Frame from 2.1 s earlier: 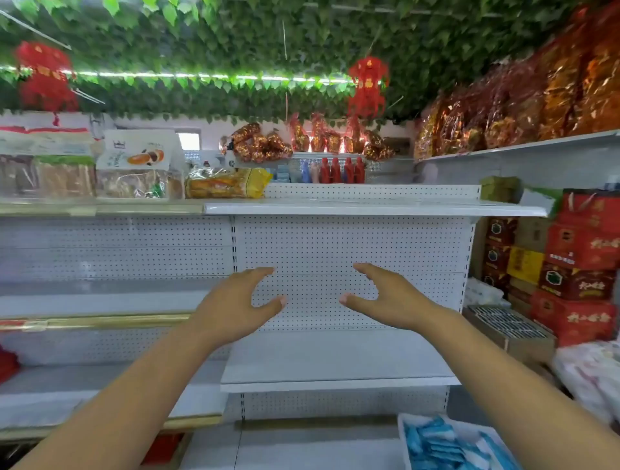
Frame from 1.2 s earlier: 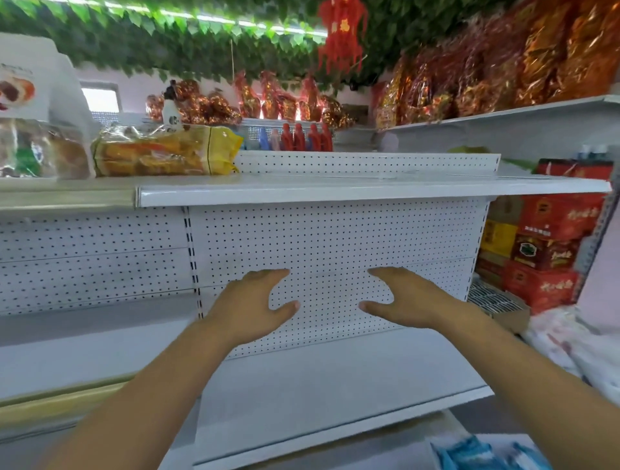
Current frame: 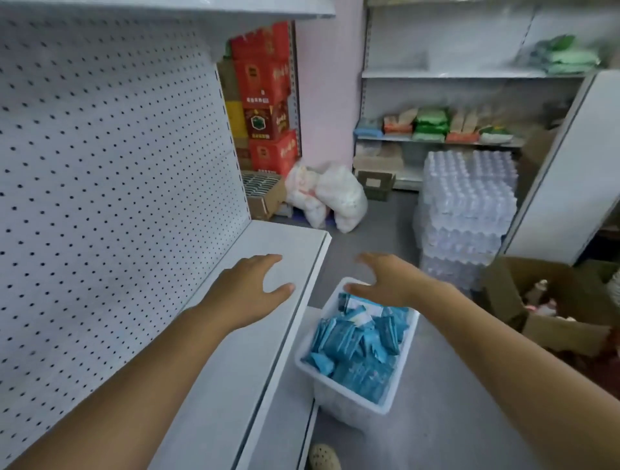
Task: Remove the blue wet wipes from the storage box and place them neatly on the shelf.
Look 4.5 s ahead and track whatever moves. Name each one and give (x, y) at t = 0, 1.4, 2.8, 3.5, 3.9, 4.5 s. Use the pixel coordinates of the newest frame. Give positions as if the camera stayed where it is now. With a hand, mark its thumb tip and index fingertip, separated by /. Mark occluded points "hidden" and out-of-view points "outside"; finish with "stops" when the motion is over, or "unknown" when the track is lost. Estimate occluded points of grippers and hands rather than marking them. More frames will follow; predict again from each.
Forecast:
pair of blue wet wipe packs: hidden hidden (268, 328) (179, 386) (141, 386) (134, 431)
left hand: (293, 282)/(280, 252) (312, 297)/(304, 278) (239, 323)/(239, 309) (137, 395)/(137, 391) (62, 450)/(72, 438) (110, 423)/(108, 417)
right hand: (342, 285)/(355, 253) (346, 326)/(353, 326) (248, 290)/(248, 294) (168, 362)/(167, 355) (146, 346)/(147, 347) (124, 393)/(134, 386)

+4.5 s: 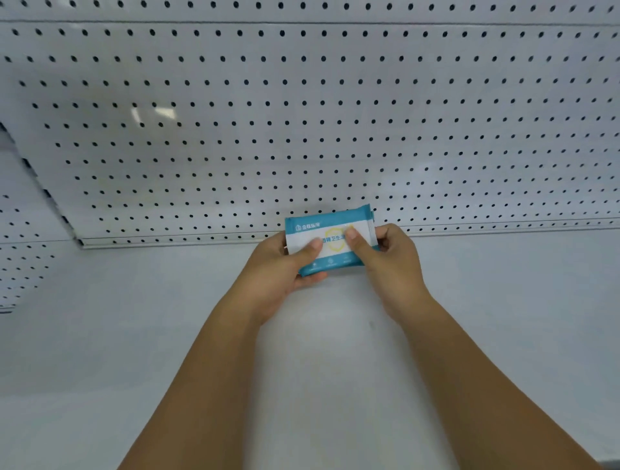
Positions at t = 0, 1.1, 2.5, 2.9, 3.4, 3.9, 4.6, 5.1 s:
pair of blue wet wipe packs: (330, 240) (115, 233) stops
left hand: (316, 240)/(320, 235) (74, 281)/(60, 292) (473, 275)/(439, 236) outside outside outside unknown
right hand: (350, 229)/(360, 237) (119, 230)/(127, 210) (567, 291)/(561, 243) outside outside outside unknown

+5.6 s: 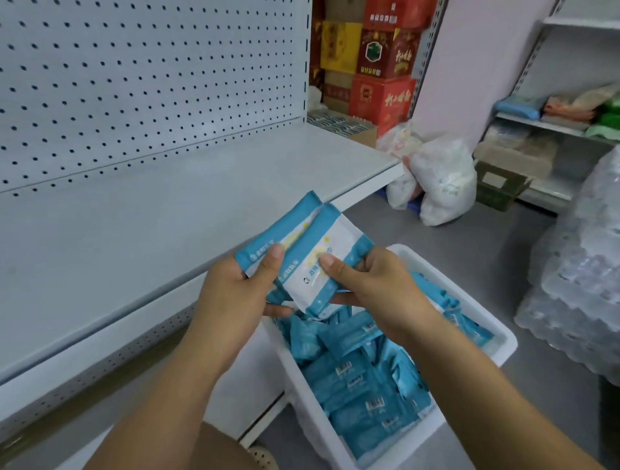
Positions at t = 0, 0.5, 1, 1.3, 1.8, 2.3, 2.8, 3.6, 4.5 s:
pair of blue wet wipe packs: (305, 254) (134, 203) outside outside outside outside outside outside outside
left hand: (278, 243)/(286, 239) (22, 194)/(42, 185) outside outside outside outside outside outside outside
right hand: (326, 259)/(321, 252) (167, 196)/(177, 184) outside outside outside outside outside outside outside

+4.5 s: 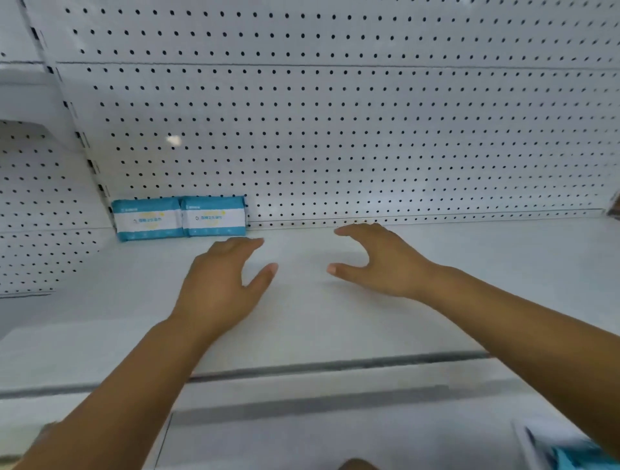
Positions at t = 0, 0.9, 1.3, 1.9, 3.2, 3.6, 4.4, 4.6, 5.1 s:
pair of blue wet wipe packs: hidden outside outside outside outside (542, 284) (330, 214) (303, 214) (286, 232)
left hand: (274, 261)/(260, 235) outside outside outside outside (499, 259)/(494, 266) (267, 211)/(276, 218) (249, 216)/(258, 220) (269, 233)/(273, 227)
right hand: (330, 265)/(335, 226) outside outside outside outside (589, 299)/(583, 311) (370, 206)/(376, 213) (335, 209)/(338, 215) (301, 228)/(309, 220)

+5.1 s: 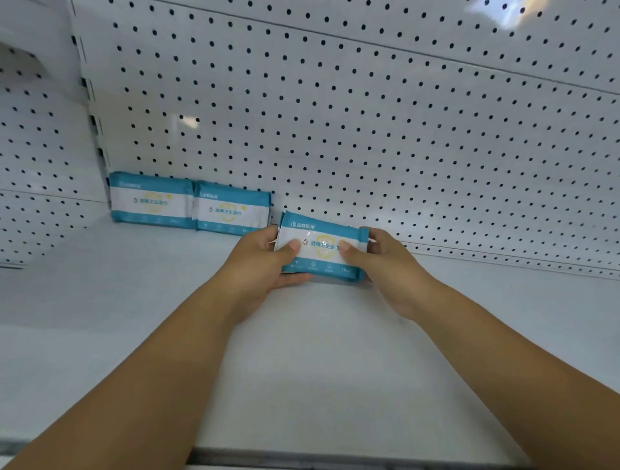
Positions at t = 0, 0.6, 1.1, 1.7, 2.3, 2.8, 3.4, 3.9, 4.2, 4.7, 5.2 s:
pair of blue wet wipe packs: (322, 247) (314, 222) (306, 220) (308, 220) (318, 210) stops
left hand: (299, 243)/(304, 237) (260, 250)/(240, 234) (263, 252)/(236, 241) (262, 253)/(236, 241) (354, 271)/(331, 241) outside/(591, 315) outside outside outside outside outside
right hand: (339, 243)/(347, 235) (332, 220)/(341, 213) (323, 221)/(341, 204) (326, 223)/(346, 217) (426, 285)/(430, 254) outside outside outside outside outside outside

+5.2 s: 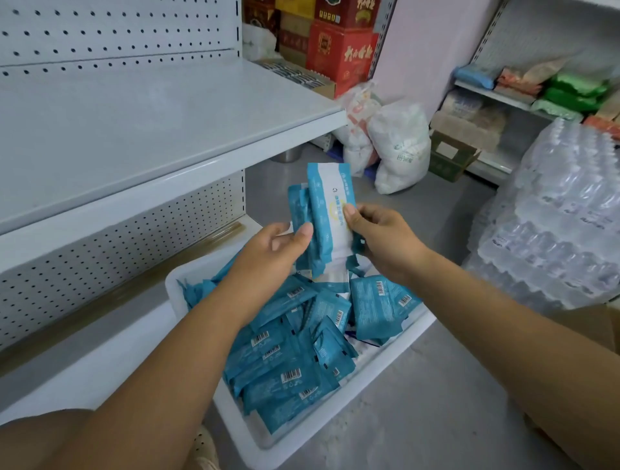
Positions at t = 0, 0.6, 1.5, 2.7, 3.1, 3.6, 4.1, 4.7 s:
blue wet wipe pack: (332, 210) (229, 181) hidden hidden hidden hidden hidden hidden
blue wet wipe pack: (312, 233) (216, 220) outside hidden hidden hidden hidden hidden
blue wet wipe pack: (297, 221) (173, 212) hidden hidden hidden hidden hidden hidden
left hand: (307, 223)/(301, 222) (197, 190)/(205, 194) unknown
right hand: (346, 209)/(335, 220) (242, 190)/(235, 186) outside outside unknown

